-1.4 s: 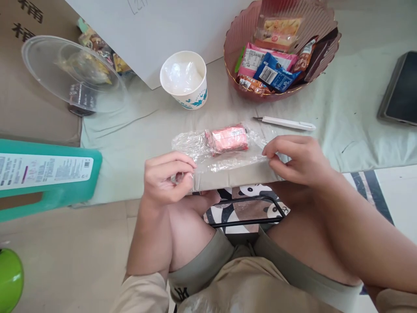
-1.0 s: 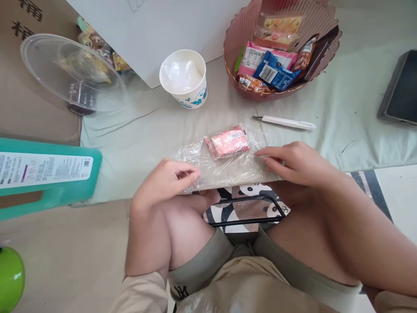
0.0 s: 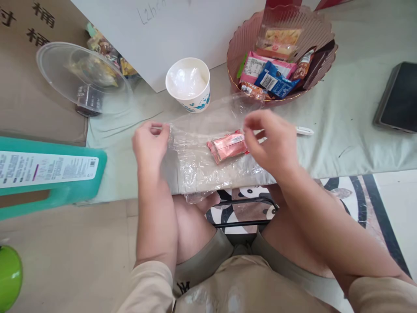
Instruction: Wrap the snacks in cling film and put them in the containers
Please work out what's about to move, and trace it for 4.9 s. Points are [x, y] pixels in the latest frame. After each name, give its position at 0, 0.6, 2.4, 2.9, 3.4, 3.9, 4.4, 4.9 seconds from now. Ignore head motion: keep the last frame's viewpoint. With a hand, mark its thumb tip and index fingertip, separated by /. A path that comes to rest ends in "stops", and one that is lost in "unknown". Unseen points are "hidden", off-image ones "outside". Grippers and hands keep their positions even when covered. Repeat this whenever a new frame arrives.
clear cling film sheet: [214, 148] [218, 163] [229, 149] [234, 147] [234, 143] [226, 138] [232, 139] [234, 141]
pink snack packet: [229, 146] [225, 151] [295, 33] stops
right hand: [248, 130]/[236, 119] [231, 154]/[222, 143] [258, 129]/[258, 128] [275, 120]/[278, 124] unknown

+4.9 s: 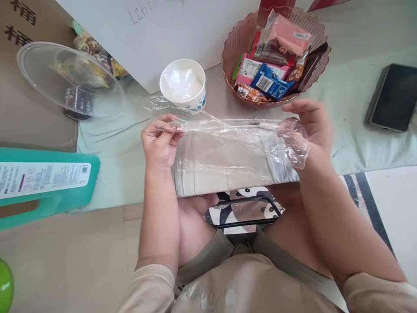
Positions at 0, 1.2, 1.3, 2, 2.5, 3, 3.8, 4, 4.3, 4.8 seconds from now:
clear cling film sheet: [231, 144] [222, 150] [222, 150] [218, 150] [217, 147] [219, 138] [225, 150] [224, 161] [221, 153] [220, 158]
left hand: [181, 123]/[168, 136] [172, 125]/[161, 135] [172, 125]/[160, 134] [173, 125]/[159, 133] [169, 125]/[158, 115] [239, 152]/[248, 140] [224, 141]/[226, 141] [227, 142]/[226, 148] [230, 152]/[226, 135] [215, 136]/[207, 152]
right hand: [275, 131]/[288, 113] [275, 138]/[294, 145] [276, 138]/[288, 139] [275, 138]/[284, 141] [274, 143]/[278, 139] [259, 152]/[260, 141] [261, 154]/[251, 141] [250, 159]/[245, 145] [246, 159]/[241, 152] [249, 153]/[244, 145]

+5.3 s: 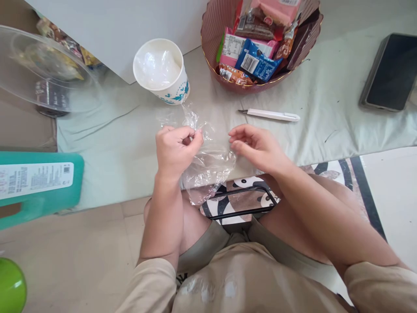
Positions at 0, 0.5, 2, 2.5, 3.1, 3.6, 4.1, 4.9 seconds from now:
left hand: [197, 133]/[192, 148] [199, 134]/[193, 149] [197, 135]/[190, 151] [203, 139]/[195, 154] [203, 140]/[195, 155] [201, 139]/[193, 154] stops
right hand: [229, 147]/[227, 141] [226, 143]/[233, 142] [234, 149]/[241, 128] [225, 150]/[225, 137] [226, 146]/[239, 141] [227, 148]/[241, 135] [224, 149]/[228, 140] [231, 136]/[232, 129]

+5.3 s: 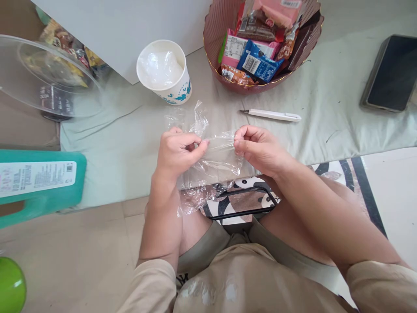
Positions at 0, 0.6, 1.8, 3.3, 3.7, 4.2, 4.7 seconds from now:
right hand: [227, 145]/[237, 143] [235, 130]/[237, 136] [234, 131]/[237, 141] [230, 138]/[234, 140] [233, 136]/[236, 142] [233, 135]/[236, 139] [239, 127]/[241, 136]

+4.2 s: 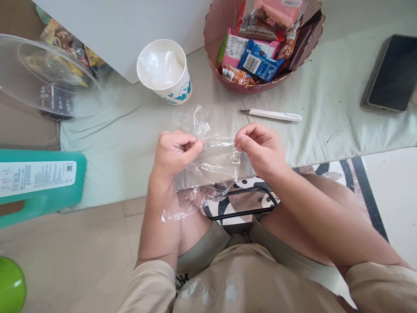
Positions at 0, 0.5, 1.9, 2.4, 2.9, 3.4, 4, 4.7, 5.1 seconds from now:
clear cling film sheet: [206, 160] [207, 160] [208, 156] [211, 138] [223, 127] [225, 139] [221, 150] [220, 113] [217, 120]
left hand: [201, 142]/[191, 157] [203, 141]/[194, 157] [206, 139]/[201, 149] [199, 134]/[172, 104] [158, 144]/[151, 142] [175, 124]/[192, 129] [183, 114]/[181, 118] [177, 124]/[173, 122] [162, 118]/[158, 125]
right hand: [234, 135]/[236, 139] [239, 126]/[242, 136] [225, 139]/[233, 139] [243, 132]/[250, 137] [285, 112]/[291, 114] [266, 124]/[273, 127] [276, 113]/[275, 114] [250, 115]/[263, 117] [264, 112]/[273, 117]

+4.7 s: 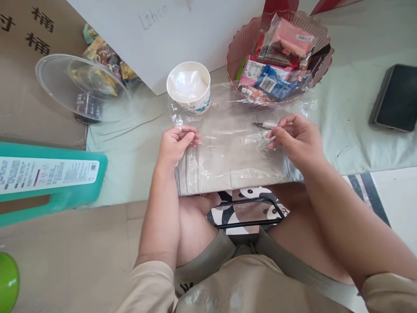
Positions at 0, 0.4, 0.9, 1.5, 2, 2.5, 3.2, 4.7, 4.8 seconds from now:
clear cling film sheet: [238, 123] [236, 130] [241, 140] [236, 150] [231, 155] [237, 178] [240, 156] [244, 140] [241, 135]
left hand: [198, 132]/[193, 130] [185, 126]/[181, 131] [182, 130]/[187, 137] [195, 146]/[194, 133] [198, 150]/[194, 120] [204, 148]/[199, 123] [217, 134]/[208, 131] [239, 145]/[235, 142] [233, 141]/[232, 138]
right hand: [266, 127]/[278, 130] [279, 125]/[288, 130] [280, 136]/[292, 142] [285, 142]/[276, 144] [270, 153]/[263, 158] [228, 162]/[233, 161] [238, 146]/[244, 147] [251, 133]/[261, 137] [248, 138]/[253, 135]

